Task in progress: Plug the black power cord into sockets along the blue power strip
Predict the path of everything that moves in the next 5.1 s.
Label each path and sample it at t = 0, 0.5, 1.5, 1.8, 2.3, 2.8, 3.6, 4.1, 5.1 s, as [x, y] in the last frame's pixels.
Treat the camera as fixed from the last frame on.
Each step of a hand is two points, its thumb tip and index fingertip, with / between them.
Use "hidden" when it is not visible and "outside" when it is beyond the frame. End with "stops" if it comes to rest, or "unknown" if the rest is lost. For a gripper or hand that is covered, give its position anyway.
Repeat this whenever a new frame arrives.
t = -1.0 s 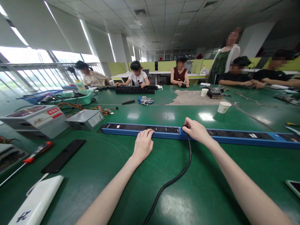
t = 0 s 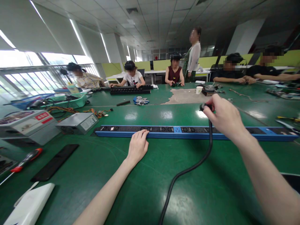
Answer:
black power cord: [193, 167] [204, 178] [230, 171] [223, 172] [191, 167] [185, 157] [182, 156] [183, 154] [184, 154]
right hand: [204, 109]/[206, 107] [202, 127]/[203, 126] [235, 115]/[237, 111] [227, 120]/[225, 120] [224, 130]/[226, 127] [218, 120]/[224, 124] [213, 121]/[218, 123] [215, 123]/[220, 125] [217, 123]/[220, 124]

